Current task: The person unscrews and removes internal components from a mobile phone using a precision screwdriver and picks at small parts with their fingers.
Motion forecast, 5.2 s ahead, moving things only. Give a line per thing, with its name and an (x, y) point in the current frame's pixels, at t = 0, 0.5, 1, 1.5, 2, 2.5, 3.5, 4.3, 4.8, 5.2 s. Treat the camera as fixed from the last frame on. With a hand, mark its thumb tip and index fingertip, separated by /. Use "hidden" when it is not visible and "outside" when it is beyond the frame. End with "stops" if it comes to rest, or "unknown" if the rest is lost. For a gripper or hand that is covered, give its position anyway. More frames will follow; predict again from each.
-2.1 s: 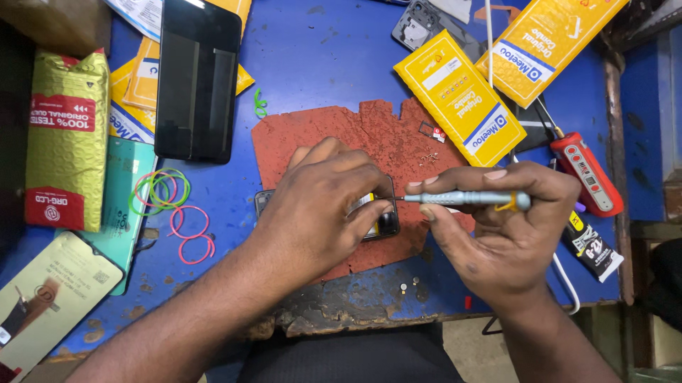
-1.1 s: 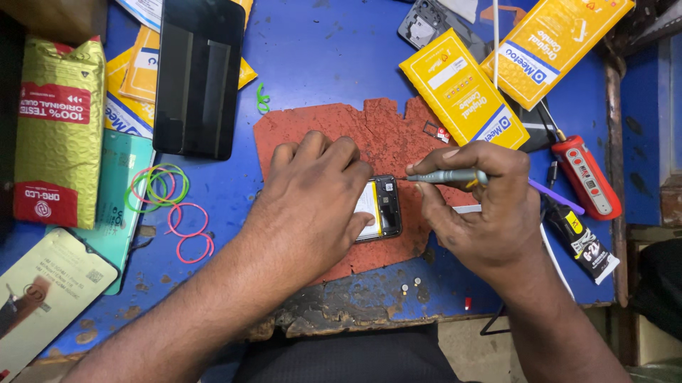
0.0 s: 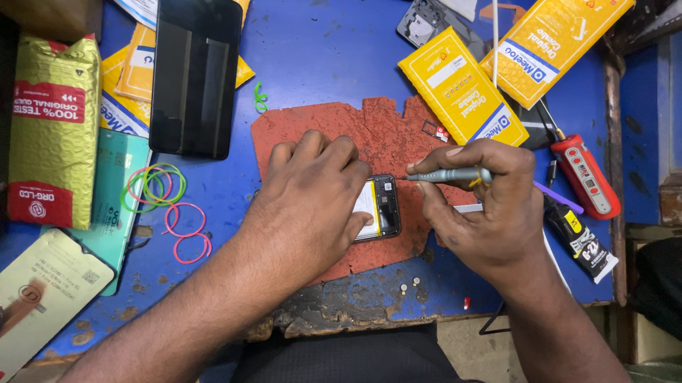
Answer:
light blue precision screwdriver: (447, 176) (439, 176) (443, 165) (431, 175) (434, 180) (477, 151) (523, 160) (461, 183) (460, 185) (450, 189)
left hand: (364, 228)/(362, 178) (367, 227)/(361, 180) (369, 228)/(364, 179) (365, 229)/(362, 181) (367, 228)/(363, 181) (366, 242)/(363, 185) (373, 235)/(375, 172) (368, 240)/(366, 177) stops
right hand: (419, 183)/(465, 157) (412, 184)/(449, 154) (414, 182)/(446, 147) (416, 183)/(436, 155) (410, 183)/(431, 154) (452, 159)/(490, 120) (496, 163)/(564, 138) (436, 192)/(485, 165) (435, 192)/(484, 166) (419, 194)/(468, 168)

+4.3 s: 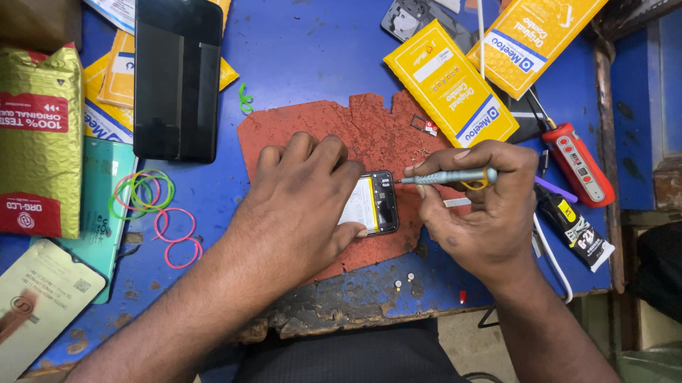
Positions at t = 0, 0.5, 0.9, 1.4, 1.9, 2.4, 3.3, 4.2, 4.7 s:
light blue precision screwdriver: (449, 177) (448, 178) (438, 184) (430, 176) (428, 178) (424, 185) (499, 141) (464, 181) (460, 195)
right hand: (425, 186)/(471, 158) (423, 187)/(470, 159) (408, 189)/(454, 161) (401, 189)/(427, 157) (403, 193)/(428, 164) (399, 194)/(420, 162) (480, 143)/(534, 116) (444, 189)/(495, 162) (435, 199)/(478, 182)

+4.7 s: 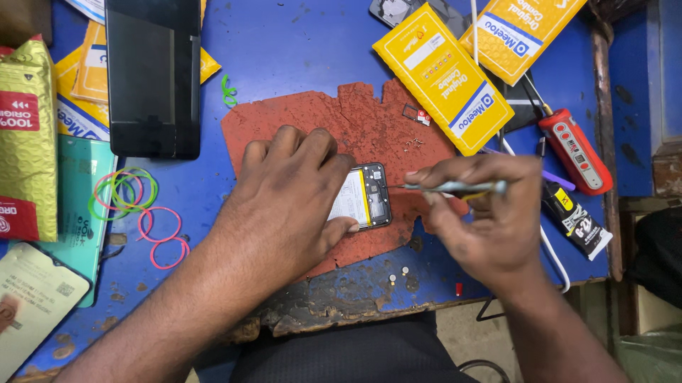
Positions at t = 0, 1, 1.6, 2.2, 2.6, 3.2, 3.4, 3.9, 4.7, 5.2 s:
light blue precision screwdriver: (453, 187) (430, 185) (425, 186) (513, 176) (477, 234) (558, 174) (507, 152) (497, 152) (377, 217) (373, 262)
opened phone with exposed battery: (322, 202) (318, 205) (324, 205) (329, 211) (319, 214) (333, 213) (341, 212) (348, 218) (330, 222) (330, 220)
left hand: (347, 233)/(342, 168) (346, 234)/(342, 172) (349, 234)/(348, 171) (307, 235)/(297, 157) (250, 269)/(233, 186) (270, 267)/(260, 183) (281, 265)/(269, 183) (295, 270)/(280, 190) (300, 265)/(289, 252) (295, 265)/(287, 254)
right hand: (427, 191)/(471, 173) (406, 197)/(427, 165) (404, 194)/(422, 164) (480, 184)/(497, 142) (467, 245)/(466, 217) (557, 168)/(564, 165) (483, 155)/(532, 141) (479, 156)/(532, 134) (368, 230)/(402, 176) (353, 263)/(397, 248)

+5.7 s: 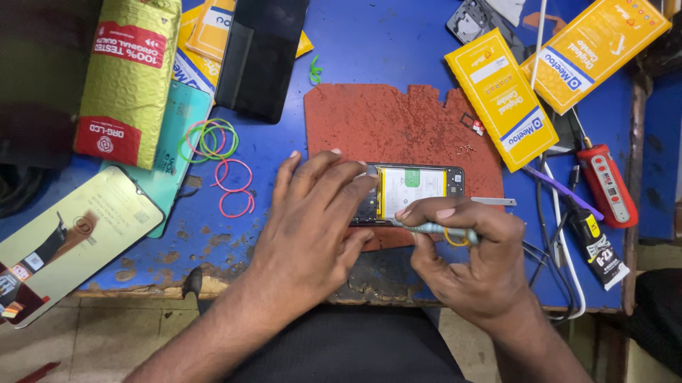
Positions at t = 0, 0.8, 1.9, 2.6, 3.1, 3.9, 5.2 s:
light blue precision screwdriver: (432, 228) (424, 230) (409, 222) (533, 159) (481, 196) (448, 215) (426, 166)
left hand: (367, 241)/(370, 179) (360, 235)/(368, 172) (360, 233)/(368, 169) (369, 229)/(370, 171) (366, 227)/(363, 193) (361, 224)/(356, 214) (359, 232)/(354, 164)
right hand: (414, 233)/(449, 213) (403, 237)/(420, 215) (392, 246)/(405, 225) (510, 164)/(561, 147) (448, 208)/(512, 184) (419, 223)/(476, 201) (401, 180)/(435, 146)

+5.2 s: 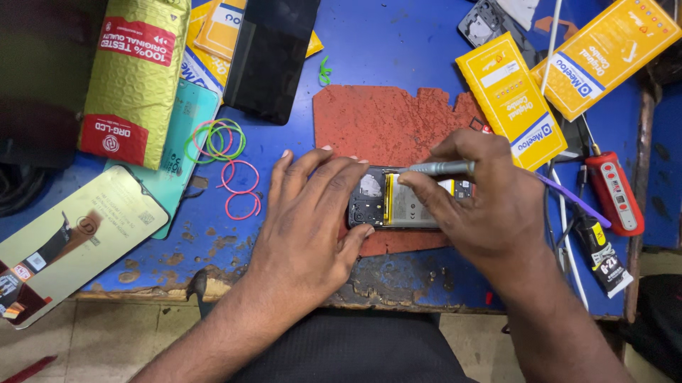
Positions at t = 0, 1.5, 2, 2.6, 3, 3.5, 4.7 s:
light blue precision screwdriver: (435, 168) (424, 173) (550, 145) (552, 156) (505, 183) (447, 199) (410, 158)
left hand: (365, 233)/(361, 164) (364, 233)/(361, 164) (371, 230)/(365, 162) (373, 231)/(367, 163) (371, 226)/(367, 182) (360, 221)/(357, 208) (337, 202)/(334, 194)
right hand: (407, 182)/(445, 148) (402, 185)/(415, 153) (524, 148)/(586, 129) (526, 155)/(588, 140) (474, 188)/(546, 165) (427, 211)/(487, 183) (393, 167)/(427, 134)

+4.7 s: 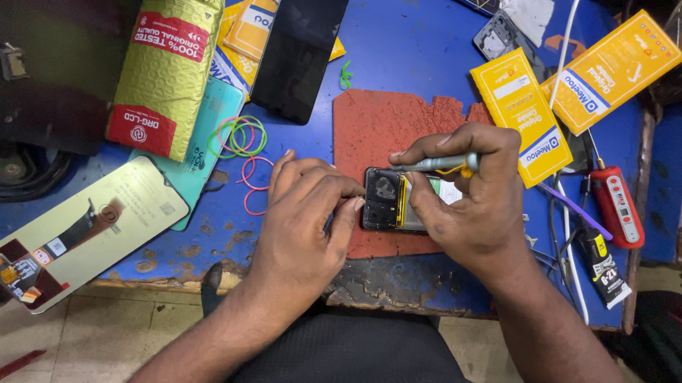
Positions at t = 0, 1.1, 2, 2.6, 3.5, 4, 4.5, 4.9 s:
light blue precision screwdriver: (432, 165) (412, 162) (451, 168) (444, 206) (434, 206) (425, 205) (419, 198) (416, 200)
left hand: (358, 204)/(356, 196) (353, 202)/(357, 191) (361, 206)/(357, 200) (366, 209)/(360, 202) (375, 231)/(374, 183) (374, 241)/(380, 166) (372, 238)/(376, 162) (372, 238)/(375, 158)
right hand: (413, 173)/(451, 142) (390, 170)/(410, 141) (417, 181)/(463, 141) (420, 216)/(471, 194) (410, 214)/(460, 192) (401, 210)/(444, 188) (395, 212)/(418, 186) (390, 210)/(409, 187)

